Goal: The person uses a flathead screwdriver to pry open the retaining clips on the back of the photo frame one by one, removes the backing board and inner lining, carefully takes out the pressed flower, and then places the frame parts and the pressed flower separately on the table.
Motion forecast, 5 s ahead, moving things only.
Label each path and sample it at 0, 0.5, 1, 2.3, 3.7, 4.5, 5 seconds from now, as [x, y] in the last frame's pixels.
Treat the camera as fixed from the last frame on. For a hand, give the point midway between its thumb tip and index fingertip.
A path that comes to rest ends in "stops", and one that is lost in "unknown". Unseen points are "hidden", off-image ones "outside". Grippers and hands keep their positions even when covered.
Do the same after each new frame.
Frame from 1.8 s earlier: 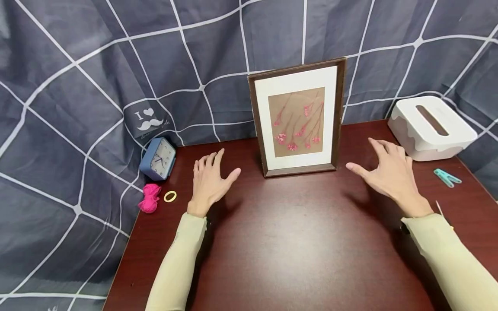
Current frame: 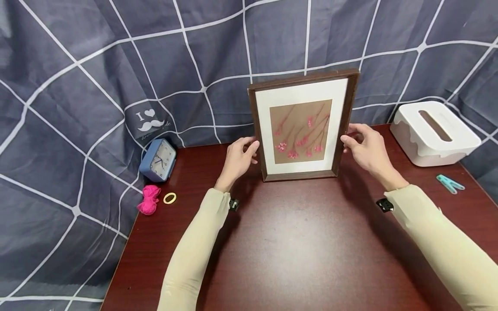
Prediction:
brown wooden photo frame: [302, 128] [308, 147] [312, 186] [299, 196] [296, 199] stops
left hand: [260, 141] [257, 147] [257, 184] [261, 207] [258, 211] stops
right hand: [346, 133] [353, 152] [351, 188] [339, 198] [339, 198] [447, 227] unknown

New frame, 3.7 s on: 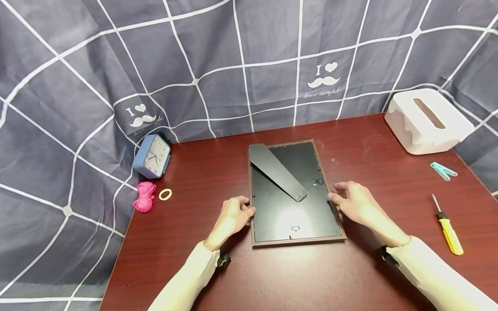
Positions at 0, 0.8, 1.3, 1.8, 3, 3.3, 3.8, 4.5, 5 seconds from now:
yellow-handled flathead screwdriver: [447, 226] [447, 226] hidden hidden [281, 196] [272, 195] [268, 193] stops
right hand: [335, 190] [440, 214] unknown

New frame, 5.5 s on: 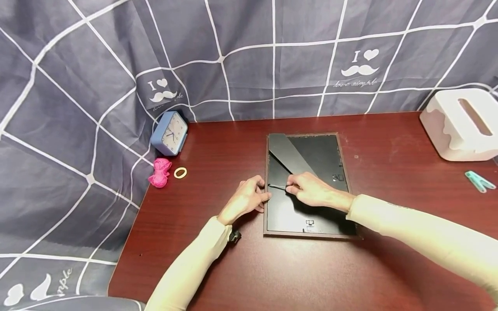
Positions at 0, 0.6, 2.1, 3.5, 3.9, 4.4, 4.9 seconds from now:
brown wooden photo frame: [307, 183] [307, 183] [308, 190] [328, 191] stops
yellow-handled flathead screwdriver: [292, 188] [290, 188] [299, 207] stops
left hand: [271, 193] [271, 193] [268, 145] [262, 187] stops
right hand: [291, 191] [290, 191] [297, 213] [302, 208] [299, 210] stops

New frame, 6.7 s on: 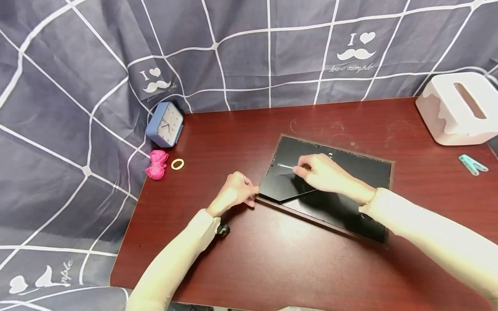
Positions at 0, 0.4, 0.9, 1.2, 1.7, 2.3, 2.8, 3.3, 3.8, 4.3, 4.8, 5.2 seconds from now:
yellow-handled flathead screwdriver: [301, 170] [293, 175] [292, 176] [292, 176] [291, 176] [291, 175] [291, 176] [291, 176] [307, 174] [324, 176] [320, 175] [313, 179]
left hand: [260, 194] [264, 188] [271, 181] [271, 182] [271, 183] [271, 183] [270, 183] [271, 183] [292, 145] [296, 149] [276, 163] [269, 182]
right hand: [299, 174] [292, 176] [291, 176] [292, 175] [291, 175] [291, 175] [290, 175] [290, 176] [305, 175] [320, 179] [315, 177] [309, 182]

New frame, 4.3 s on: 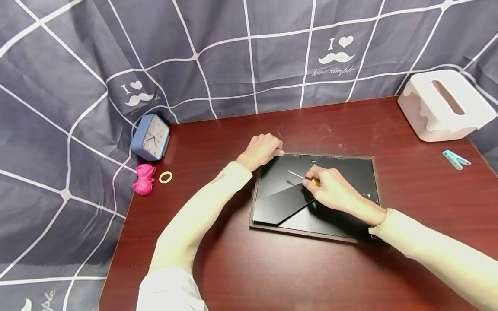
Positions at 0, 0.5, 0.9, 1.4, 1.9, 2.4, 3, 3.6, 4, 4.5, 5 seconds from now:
brown wooden photo frame: [319, 196] [312, 194] [308, 191] stops
yellow-handled flathead screwdriver: [311, 181] [307, 180] [300, 185] [290, 194] [287, 196] [287, 196] [286, 196] [286, 195] [287, 195] [300, 181] [308, 170]
left hand: [283, 154] [264, 169] [258, 189] [263, 200] [265, 201] [265, 201] [264, 202] [266, 202] [265, 202] [263, 187] [278, 139]
right hand: [308, 184] [303, 183] [296, 187] [289, 196] [287, 198] [286, 197] [285, 197] [285, 197] [285, 197] [297, 184] [304, 174]

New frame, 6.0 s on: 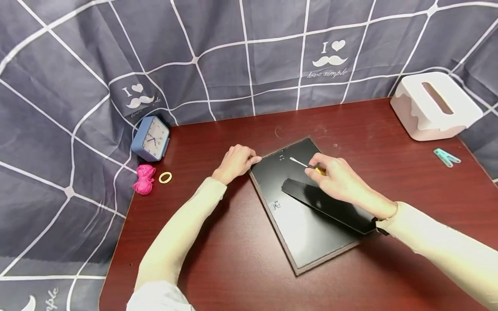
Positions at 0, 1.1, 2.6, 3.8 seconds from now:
brown wooden photo frame: [311, 200] [320, 195] [318, 196] [324, 199]
yellow-handled flathead screwdriver: [315, 169] [286, 189] [284, 190] hidden
left hand: [262, 160] [264, 198] stops
right hand: [309, 172] [285, 191] [284, 191] unknown

